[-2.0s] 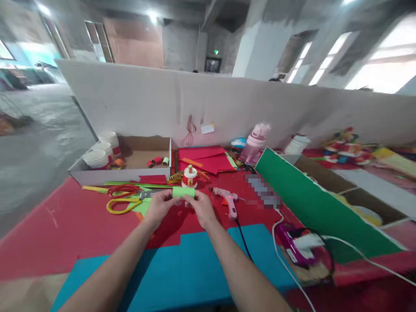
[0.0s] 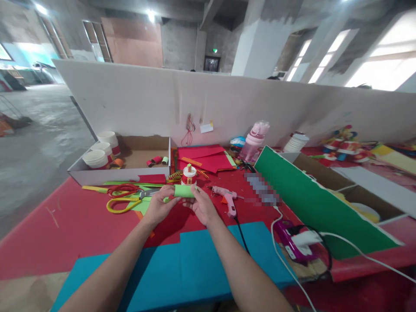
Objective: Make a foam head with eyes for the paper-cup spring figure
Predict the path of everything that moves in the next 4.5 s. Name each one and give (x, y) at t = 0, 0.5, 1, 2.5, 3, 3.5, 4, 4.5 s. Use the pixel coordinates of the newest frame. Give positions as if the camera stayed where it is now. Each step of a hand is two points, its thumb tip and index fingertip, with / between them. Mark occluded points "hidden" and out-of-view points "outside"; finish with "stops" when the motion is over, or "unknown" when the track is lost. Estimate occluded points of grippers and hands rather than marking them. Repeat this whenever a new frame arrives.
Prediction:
light green foam cylinder: (185, 191) (181, 191) (172, 189) (174, 192) stops
pink hot glue gun: (226, 196) (226, 196) hidden (211, 161) (206, 160) stops
left hand: (181, 199)/(182, 196) (177, 193)/(181, 193) (169, 187)/(171, 187) (171, 189)/(173, 190) stops
right hand: (193, 185)/(187, 187) (184, 194)/(185, 185) (211, 183)/(208, 186) (209, 168)/(210, 167) (205, 167)/(206, 170) stops

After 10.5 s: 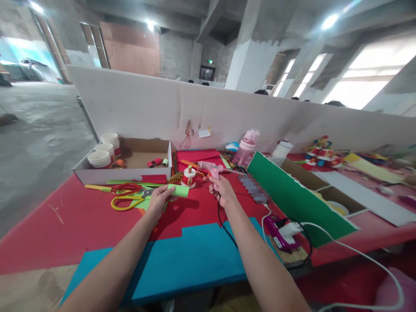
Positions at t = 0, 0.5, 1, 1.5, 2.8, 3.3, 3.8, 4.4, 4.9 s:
light green foam cylinder: (178, 191) (179, 191) (179, 191) (179, 191) (173, 172) (183, 173) (188, 177) (188, 180) (189, 183)
pink hot glue gun: (213, 170) (217, 176) (222, 183) (222, 187) (227, 192) stops
red and white paper-cup spring figure: (189, 178) (189, 178) (189, 178) (189, 178) (188, 200) (189, 204) stops
left hand: (176, 188)/(177, 188) (176, 187)/(177, 188) (176, 188)/(177, 188) (176, 188)/(177, 188) (169, 181)/(167, 179) (179, 179)/(177, 177) (181, 185)/(180, 180) (177, 183)/(178, 182) (179, 188)/(179, 186)
right hand: (209, 177)/(209, 176) (218, 177)/(214, 183) (224, 185)/(226, 193) (225, 186)/(228, 187) (181, 206)/(189, 193) (208, 181)/(203, 178) (199, 184)/(197, 180) (198, 185)/(196, 185) (197, 189)/(195, 187)

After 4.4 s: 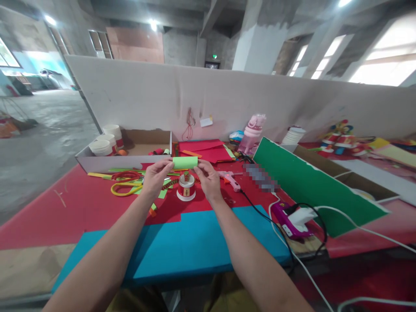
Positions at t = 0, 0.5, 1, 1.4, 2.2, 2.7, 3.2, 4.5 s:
left hand: (173, 165)/(174, 165) (175, 169)/(175, 168) (176, 171)/(176, 169) (174, 170)/(175, 169) (177, 173)/(177, 172) (175, 173)/(176, 173) (175, 173)/(174, 174) (176, 176)/(176, 178)
right hand: (196, 168)/(194, 168) (194, 172)/(193, 170) (196, 171)/(194, 171) (199, 170)/(194, 173) (202, 170)/(195, 169) (200, 170)/(194, 167) (200, 170)/(197, 170) (196, 175)/(196, 176)

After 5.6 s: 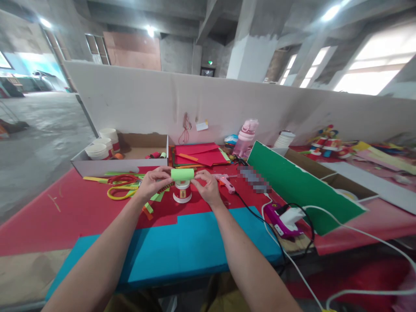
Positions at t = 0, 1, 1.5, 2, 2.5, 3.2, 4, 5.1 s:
left hand: (173, 181)/(173, 181) (173, 181)/(173, 182) (173, 177)/(174, 175) (158, 165)/(162, 165) (175, 180)/(170, 162) (178, 177)/(177, 162) (184, 181)/(183, 178) (184, 180)/(183, 178)
right hand: (192, 180)/(193, 181) (193, 180)/(193, 182) (194, 177)/(193, 175) (203, 171)/(199, 170) (188, 180)/(191, 171) (190, 176)/(190, 163) (190, 176)/(190, 166) (192, 174)/(191, 169)

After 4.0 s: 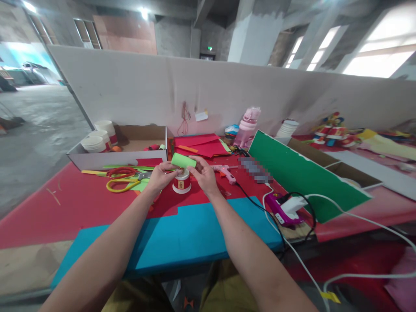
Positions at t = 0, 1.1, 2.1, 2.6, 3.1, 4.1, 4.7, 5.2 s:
left hand: (183, 172)/(182, 169) (183, 171)/(182, 170) (183, 171)/(182, 169) (184, 172)/(183, 168) (176, 172)/(176, 161) (170, 164)/(165, 144) (175, 164)/(174, 153) (173, 164)/(175, 154)
right hand: (189, 167)/(189, 157) (191, 165)/(190, 160) (190, 167)/(190, 162) (192, 165)/(195, 153) (201, 160)/(198, 155) (176, 184)/(182, 169) (179, 175)/(183, 162) (176, 180)/(180, 164)

